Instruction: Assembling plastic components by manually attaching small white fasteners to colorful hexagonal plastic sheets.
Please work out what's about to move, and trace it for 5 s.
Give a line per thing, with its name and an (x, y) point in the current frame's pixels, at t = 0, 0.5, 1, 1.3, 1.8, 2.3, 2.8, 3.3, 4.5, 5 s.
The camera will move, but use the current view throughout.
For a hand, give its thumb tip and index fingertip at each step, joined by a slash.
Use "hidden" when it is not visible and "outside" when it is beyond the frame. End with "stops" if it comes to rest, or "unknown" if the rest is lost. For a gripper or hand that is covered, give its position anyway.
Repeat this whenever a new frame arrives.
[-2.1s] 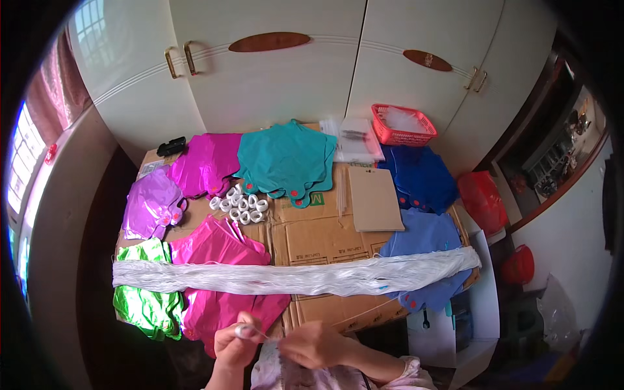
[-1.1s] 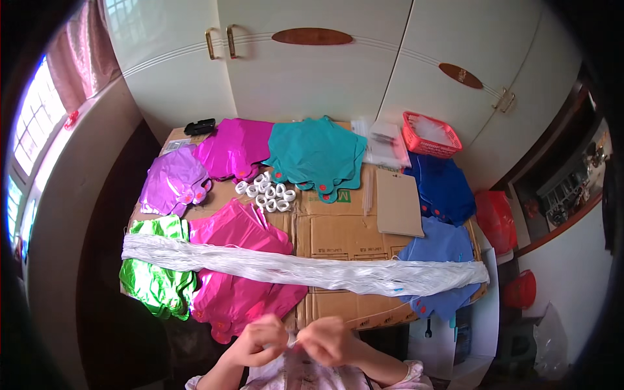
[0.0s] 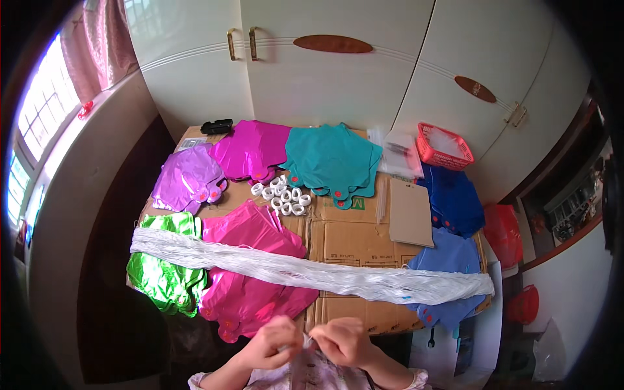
white ribbon coil: (303, 341) (312, 328) (298, 313) (296, 309) (307, 342) (300, 330) (297, 310) (312, 208) stops
left hand: (296, 346)/(308, 341) (308, 335)/(315, 333) (293, 320)/(305, 317) (294, 315)/(305, 313) (299, 347)/(302, 349) (296, 331)/(296, 321) (292, 318)/(286, 304) (263, 299)/(259, 295) (256, 302)/(254, 299) (257, 304)/(253, 300)
right hand: (308, 342)/(313, 337) (317, 319)/(317, 318) (311, 320)/(306, 310) (318, 332)/(312, 323) (317, 346)/(305, 334) (308, 330)/(307, 324) (307, 307)/(302, 304) (316, 205)/(317, 204) (315, 203)/(312, 201) (312, 201)/(311, 195)

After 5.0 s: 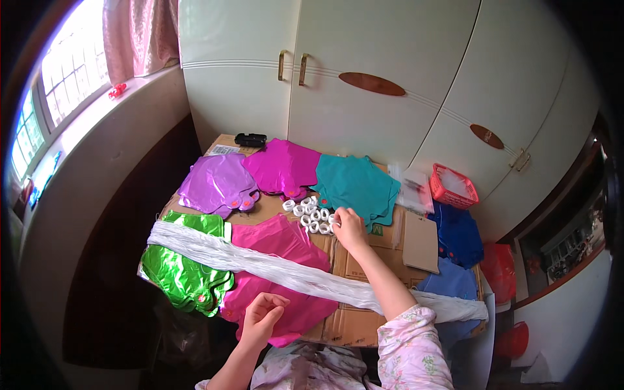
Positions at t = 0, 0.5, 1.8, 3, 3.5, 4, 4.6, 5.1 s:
white ribbon coil: hidden hidden hidden hidden (342, 273) (446, 267) (418, 287) (330, 268)
left hand: (283, 308)/(280, 304) (284, 309)/(282, 306) (302, 311)/(308, 293) (340, 308)/(340, 284) (345, 305)/(340, 275) (346, 305)/(337, 276) (369, 325)/(370, 290) (274, 245)/(273, 262)
right hand: (336, 223)/(335, 218) (331, 221)/(332, 218) (353, 272)/(352, 271) (340, 277)/(343, 274) (345, 271)/(348, 269) (479, 265)/(475, 268) (423, 286)/(421, 287) (360, 289)/(366, 278)

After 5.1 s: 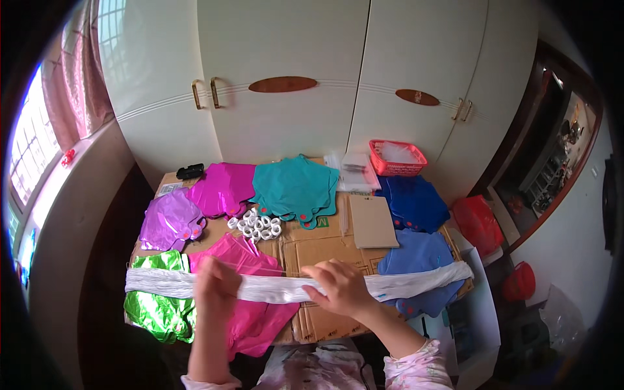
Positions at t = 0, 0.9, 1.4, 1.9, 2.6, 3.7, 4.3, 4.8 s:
white ribbon coil: (268, 271) (298, 336) (309, 359) (266, 355) (261, 347) (240, 309) (226, 348) (263, 325)
left hand: (210, 262)/(216, 278) (280, 346)/(284, 344) (294, 361)/(297, 361) (252, 360)/(267, 363) (246, 346)/(253, 353) (242, 322)/(249, 322) (204, 338)/(219, 356) (268, 336)/(265, 327)
right hand: (309, 284)/(310, 272) (314, 340)/(310, 339) (312, 359)/(310, 354) (290, 365)/(289, 363) (304, 342)/(308, 339) (278, 346)/(279, 345) (286, 331)/(290, 330) (288, 353)/(286, 351)

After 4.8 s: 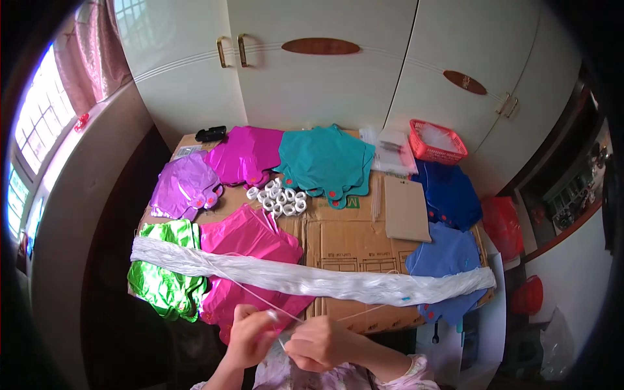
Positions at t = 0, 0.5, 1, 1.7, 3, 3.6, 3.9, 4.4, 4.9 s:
white ribbon coil: (272, 317) (254, 363) (277, 331) (299, 358) (305, 366) (299, 324) (299, 323) (310, 325) (314, 331)
left hand: (276, 329)/(274, 319) (244, 361)/(255, 363) (280, 352)/(287, 351) (291, 359)/(298, 361) (302, 369)/(311, 366) (291, 328)/(306, 322) (290, 327)/(305, 319) (308, 337)/(315, 324) (314, 339)/(319, 338)
right hand: (296, 351)/(295, 349) (307, 332)/(307, 333) (314, 375)/(312, 373) (313, 380)/(310, 377) (317, 358)/(315, 352) (318, 343)/(319, 333) (316, 340)/(323, 325) (312, 329)/(316, 327) (320, 334)/(313, 318)

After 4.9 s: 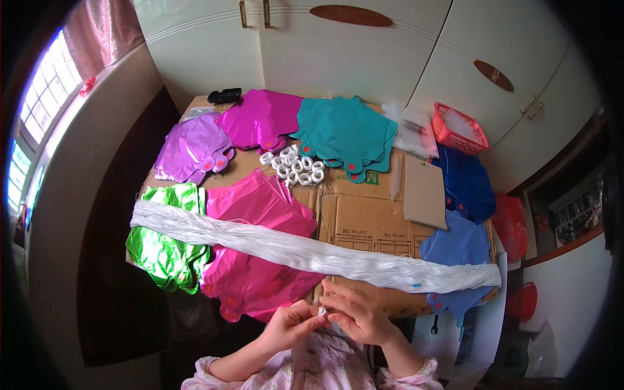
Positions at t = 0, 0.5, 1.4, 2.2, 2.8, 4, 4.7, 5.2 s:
white ribbon coil: (323, 312) (321, 311) (313, 302) (326, 335) (321, 329) (313, 184) stops
left hand: (321, 320)/(325, 319) (318, 315)/(325, 316) (306, 307)/(318, 305) (319, 341)/(325, 339) (316, 334)/(313, 327) (281, 309)/(281, 305) (305, 269)/(303, 244) (307, 270)/(303, 244)
right hand: (329, 316)/(325, 298) (328, 311)/(332, 307) (322, 315)/(318, 302) (333, 340)/(325, 330) (328, 332)/(325, 322) (328, 198)/(325, 194) (315, 239)/(315, 237) (318, 233)/(320, 235)

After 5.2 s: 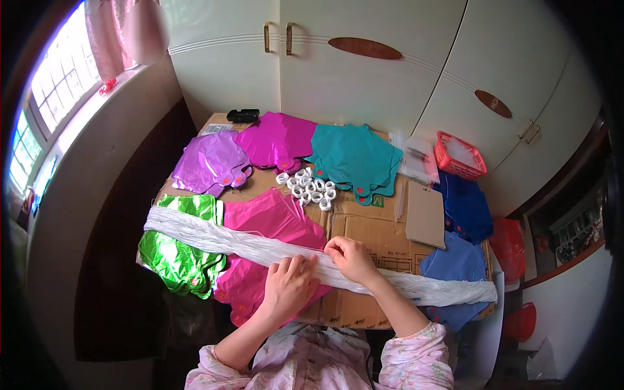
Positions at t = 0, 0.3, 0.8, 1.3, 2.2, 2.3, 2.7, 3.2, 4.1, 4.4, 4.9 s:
white ribbon strand: (323, 253) (324, 255) (429, 253) (479, 272) (276, 216) (248, 201) (135, 170) (330, 307) (296, 268) (288, 284) (312, 307)
left hand: (316, 282)/(315, 257) (321, 282)/(319, 251) (325, 281)/(317, 253) (325, 289)/(321, 265) (175, 172)/(186, 175) (142, 152)/(151, 148) (99, 136)/(108, 128) (329, 304)/(329, 300) (144, 231)/(148, 233) (128, 239)/(131, 240) (306, 329)/(307, 323)
right hand: (328, 249)/(329, 251) (330, 254)/(332, 257) (479, 260)/(476, 261) (511, 277)/(501, 276) (363, 274)/(374, 253) (366, 271)/(377, 252) (354, 281)/(362, 259) (338, 315)/(326, 307) (409, 284)/(405, 289) (416, 288)/(415, 286) (313, 332)/(305, 325)

